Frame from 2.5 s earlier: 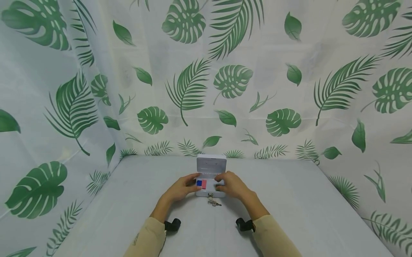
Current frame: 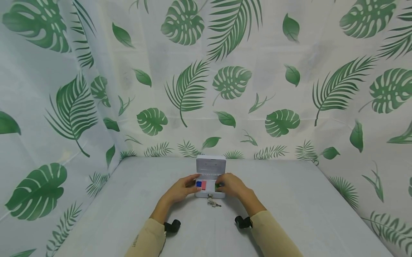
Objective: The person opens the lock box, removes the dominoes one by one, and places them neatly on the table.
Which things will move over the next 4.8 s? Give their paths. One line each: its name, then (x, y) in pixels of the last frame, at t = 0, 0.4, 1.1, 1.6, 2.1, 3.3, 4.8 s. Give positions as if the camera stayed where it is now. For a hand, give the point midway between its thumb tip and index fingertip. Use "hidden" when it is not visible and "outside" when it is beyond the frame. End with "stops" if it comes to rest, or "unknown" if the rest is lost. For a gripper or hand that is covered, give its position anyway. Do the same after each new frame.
green domino: (218, 186) (217, 186) (217, 185) (218, 184) (220, 182) (224, 181) (234, 182)
right hand: (223, 188) (222, 187) (222, 187) (223, 184) (225, 182) (230, 181) (239, 183)

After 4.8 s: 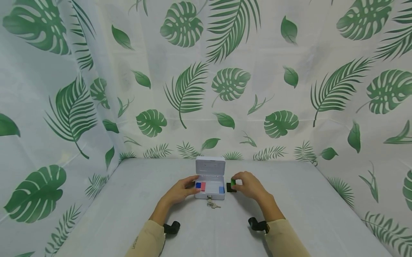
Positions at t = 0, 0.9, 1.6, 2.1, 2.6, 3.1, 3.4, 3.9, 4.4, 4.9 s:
green domino: (233, 183) (238, 185) (239, 186) (239, 186) (239, 187) (239, 187) (239, 187) (239, 191) (239, 191) hidden

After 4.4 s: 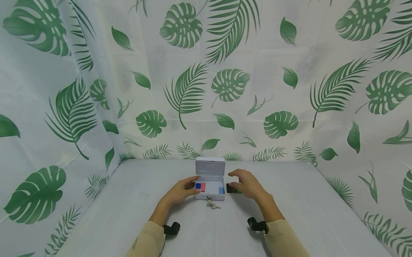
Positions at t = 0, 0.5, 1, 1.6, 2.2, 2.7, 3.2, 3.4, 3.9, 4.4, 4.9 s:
right hand: (236, 179) (232, 179) (229, 181) (227, 183) (225, 185) (225, 187) (225, 189) stops

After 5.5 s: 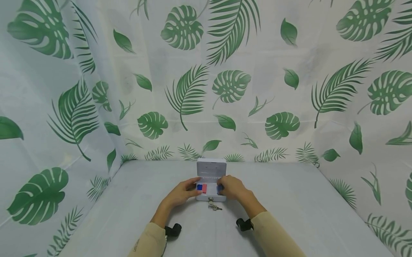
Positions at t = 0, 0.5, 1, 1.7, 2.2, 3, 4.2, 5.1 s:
light blue domino: (220, 188) (219, 188) (219, 186) (222, 185) (223, 185) (226, 184) (235, 183) (242, 185)
right hand: (224, 190) (224, 189) (224, 186) (227, 184) (228, 184) (232, 183) (240, 183) (247, 185)

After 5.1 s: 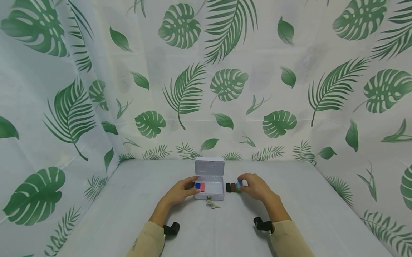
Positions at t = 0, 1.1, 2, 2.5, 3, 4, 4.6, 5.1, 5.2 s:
right hand: (245, 184) (249, 186) (249, 187) (249, 189) (249, 189) (246, 180) (241, 178) (237, 179) (237, 179)

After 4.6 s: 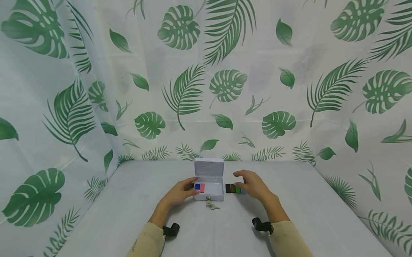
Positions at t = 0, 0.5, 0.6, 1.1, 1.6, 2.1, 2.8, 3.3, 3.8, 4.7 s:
right hand: (241, 179) (237, 179) (236, 180) (233, 180) (228, 181) (224, 182) (219, 182) (216, 182) (214, 182) (209, 180)

